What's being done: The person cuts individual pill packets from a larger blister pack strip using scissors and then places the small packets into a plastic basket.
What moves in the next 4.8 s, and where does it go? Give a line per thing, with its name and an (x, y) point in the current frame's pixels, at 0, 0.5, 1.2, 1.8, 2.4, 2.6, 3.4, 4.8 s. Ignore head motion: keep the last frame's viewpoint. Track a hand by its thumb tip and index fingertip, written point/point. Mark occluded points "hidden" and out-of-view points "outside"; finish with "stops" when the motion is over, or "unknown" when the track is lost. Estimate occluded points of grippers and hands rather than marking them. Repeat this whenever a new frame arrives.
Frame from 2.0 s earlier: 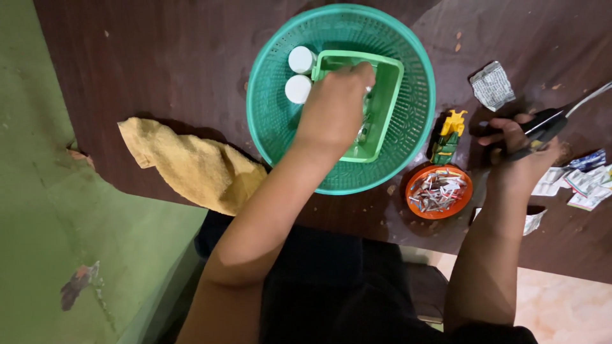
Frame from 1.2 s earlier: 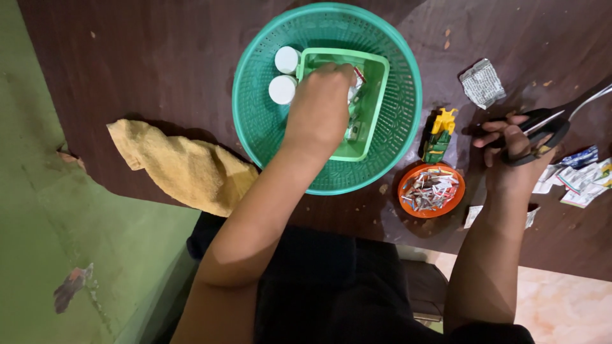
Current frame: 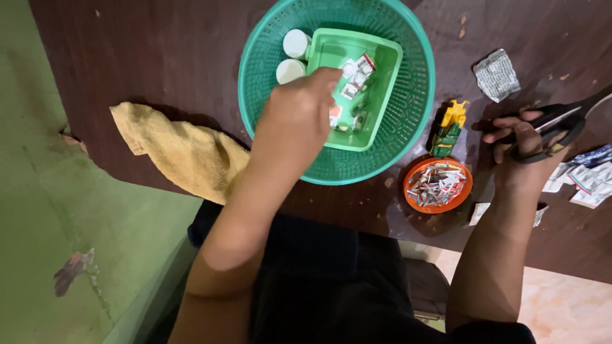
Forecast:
left hand: (334, 92)/(344, 80) (332, 91)/(336, 88) (334, 103)/(340, 103) (337, 92)/(348, 73) (318, 86)/(355, 27) (308, 63)/(316, 26) (346, 88)/(351, 74) (342, 82)/(349, 72)

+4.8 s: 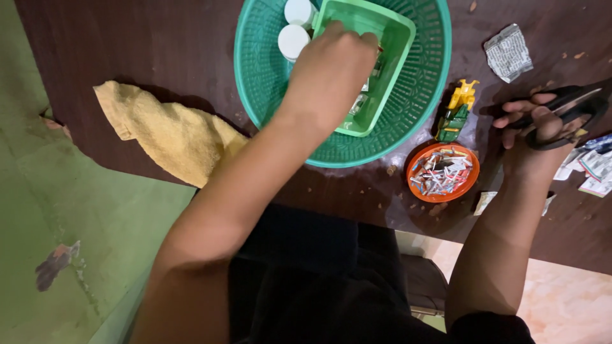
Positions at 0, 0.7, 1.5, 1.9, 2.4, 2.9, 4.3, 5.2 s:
left hand: (350, 60)/(358, 50) (335, 66)/(343, 63) (343, 66)/(349, 66) (359, 59)/(365, 53) (338, 35)/(344, 20) (345, 76)/(352, 73) (340, 72)/(350, 60) (349, 72)/(351, 72)

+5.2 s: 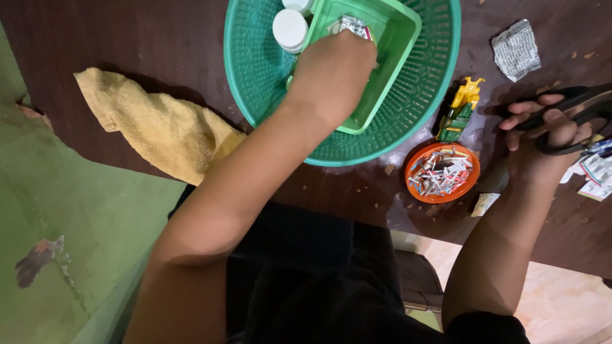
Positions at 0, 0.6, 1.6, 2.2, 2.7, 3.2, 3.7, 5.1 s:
black-handled scissors: (595, 99) (594, 99) (597, 102) (595, 102) (595, 101) (598, 100) outside outside
left hand: (353, 66)/(354, 67) (350, 66)/(358, 63) (342, 88)/(346, 88) (355, 78)/(360, 77) (359, 92)/(367, 79) (367, 78)/(377, 55) (457, 241)/(459, 233) (543, 127)/(557, 94)
right hand: (552, 117)/(544, 107) (552, 117)/(544, 108) (554, 120)/(544, 109) (556, 118)/(545, 110) (556, 117)/(545, 110) (559, 118)/(550, 109) (565, 126)/(558, 111) (579, 128)/(564, 112)

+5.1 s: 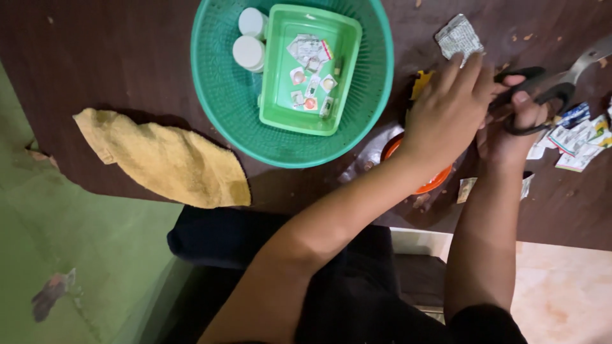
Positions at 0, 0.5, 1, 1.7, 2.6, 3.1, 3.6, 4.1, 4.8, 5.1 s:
black-handled scissors: (566, 79) (578, 68) (551, 79) (558, 84) (553, 81) (555, 81) (570, 83) (597, 101) (528, 170) (548, 203)
silver foil pill strip with printed text: (459, 38) (459, 38) (459, 38) (459, 38) (459, 38) (459, 38) (459, 38) (502, 63) (445, 217) (457, 239)
left hand: (480, 95)/(483, 64) (487, 79)/(489, 48) (296, 103)/(297, 102) (297, 108)/(299, 108) (295, 101)/(298, 100) (270, 80)/(271, 77) (472, 102)/(478, 84) (499, 74)/(501, 65) (453, 214)/(445, 210) (461, 246)/(445, 240)
right hand: (523, 95)/(509, 84) (516, 100)/(508, 93) (515, 97)/(506, 86) (516, 103)/(507, 91) (517, 101)/(509, 91) (519, 101)/(511, 90) (520, 105)/(506, 93) (540, 122)/(530, 104) (458, 218)/(470, 194) (472, 236)/(490, 214)

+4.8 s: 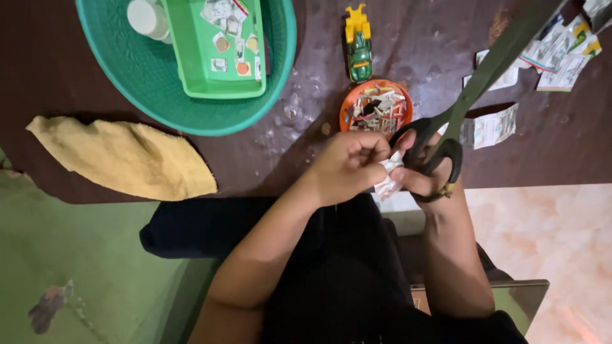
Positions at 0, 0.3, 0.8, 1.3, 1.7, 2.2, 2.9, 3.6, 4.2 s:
black-handled scissors: (461, 107) (485, 140) (475, 164) (474, 170) (489, 190) (475, 183) (391, 210) stops
silver foil pill strip with printed text: (389, 177) (406, 200) (394, 220) (386, 208) (387, 228) (385, 213) (344, 173) (356, 177) (356, 180)
left hand: (385, 170)/(374, 168) (400, 205)/(381, 200) (392, 222)/(385, 185) (365, 214)/(354, 196) (379, 236)/(373, 206) (387, 241)/(379, 230) (351, 186)/(344, 171) (365, 189)/(353, 173) (368, 190)/(354, 174)
right hand: (395, 175)/(406, 146) (411, 191)/(428, 165) (414, 207)/(429, 183) (400, 204)/(418, 184) (421, 241)/(428, 207) (406, 222)/(418, 196) (416, 291)/(372, 233) (396, 274)/(365, 241) (388, 265)/(371, 247)

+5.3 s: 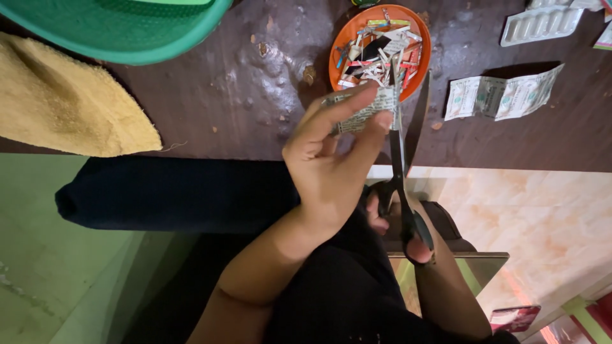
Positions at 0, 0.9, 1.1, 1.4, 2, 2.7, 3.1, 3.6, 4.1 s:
black-handled scissors: (400, 174) (427, 170) (421, 175) (417, 178) (416, 178) (420, 184) (421, 183) (406, 160) (435, 158)
silver foil pill strip with printed text: (368, 109) (399, 136) (403, 133) (389, 112) (415, 107) (419, 116) (415, 126) (395, 108) (396, 139)
left hand: (385, 120)/(372, 97) (386, 142)/(368, 119) (394, 146)/(390, 133) (398, 128)/(385, 110) (407, 144)/(401, 111) (416, 155)/(405, 119) (413, 160)/(410, 122) (399, 138)/(391, 104) (380, 148)/(394, 143)
right hand: (435, 252)/(371, 205) (463, 261)/(384, 201) (456, 270)/(381, 213) (452, 272)/(375, 209) (415, 200)/(376, 212) (431, 269)/(383, 217) (433, 278)/(386, 224) (416, 246)/(377, 205) (445, 224)/(391, 181)

